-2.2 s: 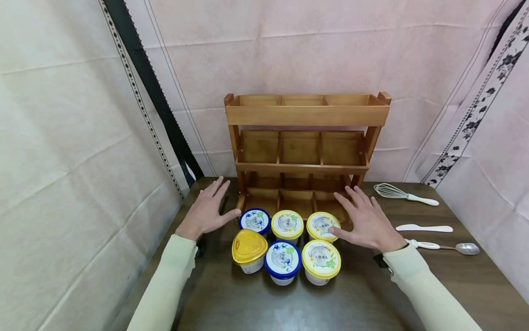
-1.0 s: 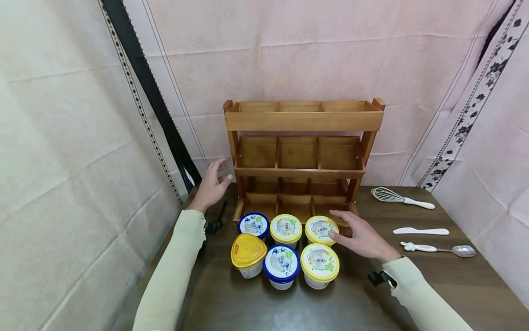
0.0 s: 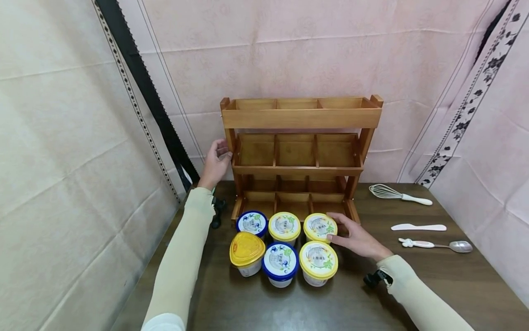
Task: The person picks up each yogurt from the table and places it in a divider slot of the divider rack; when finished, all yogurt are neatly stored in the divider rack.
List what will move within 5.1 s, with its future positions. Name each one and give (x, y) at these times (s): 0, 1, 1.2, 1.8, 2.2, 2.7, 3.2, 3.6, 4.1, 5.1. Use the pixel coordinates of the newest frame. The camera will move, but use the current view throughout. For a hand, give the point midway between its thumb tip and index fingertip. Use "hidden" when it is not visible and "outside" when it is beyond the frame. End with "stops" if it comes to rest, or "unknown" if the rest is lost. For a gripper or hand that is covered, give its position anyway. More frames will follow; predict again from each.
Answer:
yogurt cup with round yellow lid: (319, 230) (323, 228) (325, 224) (333, 205) (333, 195) (336, 192) (333, 200) (332, 203) stops
right hand: (325, 226) (326, 225) (330, 221) (340, 200) (340, 190) (341, 189) (338, 195) (337, 201) (337, 203) (329, 200)

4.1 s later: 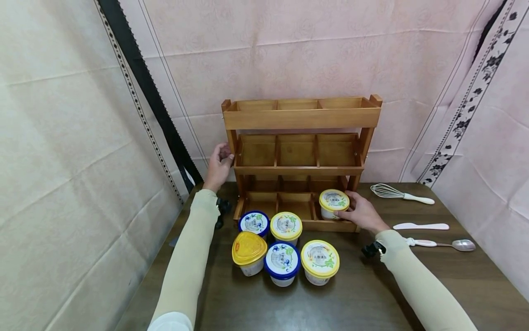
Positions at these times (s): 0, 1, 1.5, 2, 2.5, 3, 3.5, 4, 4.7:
yogurt cup with round yellow lid: (320, 262) (320, 262) (320, 262) (320, 262) (320, 262) (319, 260) (323, 241) (324, 223) (314, 201)
right hand: (338, 202) (330, 199) (320, 217) (317, 243) (319, 253) (320, 253) (324, 236) (326, 218) (316, 198)

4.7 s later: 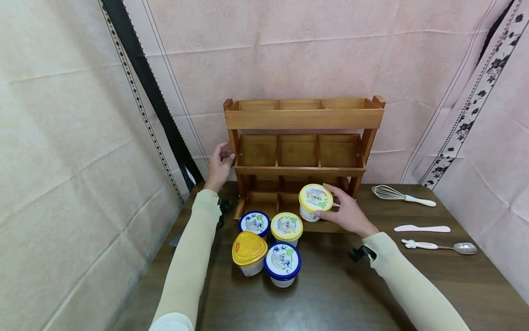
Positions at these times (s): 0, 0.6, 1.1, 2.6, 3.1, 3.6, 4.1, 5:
yogurt cup with round yellow lid: (315, 202) (299, 196) (294, 199) stops
right hand: (317, 199) (302, 193) (296, 196) (297, 194) (296, 205) (296, 216) (292, 224) (288, 225)

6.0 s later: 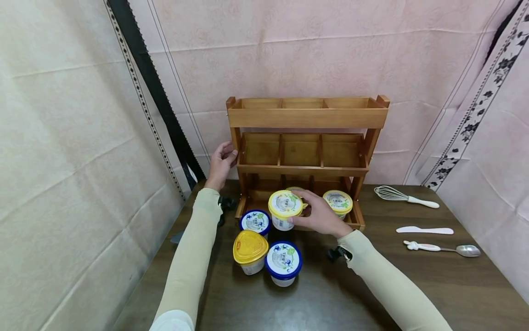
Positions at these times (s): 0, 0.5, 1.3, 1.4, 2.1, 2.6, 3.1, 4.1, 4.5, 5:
yogurt cup with round yellow lid: (284, 210) (275, 197) (264, 191) (263, 191) (258, 198) stops
right hand: (287, 205) (278, 195) (267, 188) (266, 189) (259, 196) (258, 198) (259, 196) (269, 201) (276, 218) (285, 236)

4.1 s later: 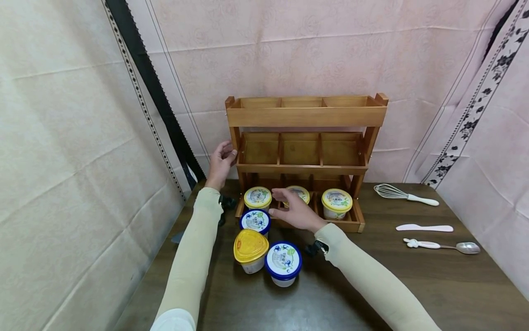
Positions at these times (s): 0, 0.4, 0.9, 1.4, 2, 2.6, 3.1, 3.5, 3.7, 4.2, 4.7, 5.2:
yogurt cup with round blue lid: (283, 264) (283, 264) (283, 264) (283, 264) (286, 263) (294, 245) (302, 230) (308, 212) (312, 200) (319, 176) (333, 158) (346, 149)
right hand: (269, 200) (276, 217) (285, 234) (284, 251) (286, 257) (295, 240) (305, 224) (312, 207) (315, 197) (323, 174) (336, 158) (351, 149)

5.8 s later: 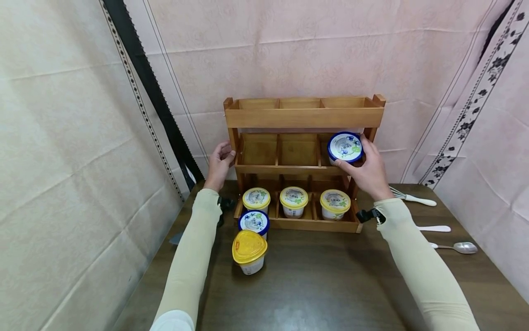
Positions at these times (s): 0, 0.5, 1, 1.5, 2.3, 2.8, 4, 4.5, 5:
yogurt cup with triangular golden lid: (249, 252) (249, 252) (249, 252) (249, 252) (249, 252) (249, 252) (248, 256) (253, 243) (257, 228)
right hand: (347, 147) (348, 148) (349, 154) (314, 184) (267, 224) (255, 240) (246, 251) (252, 239) (259, 223)

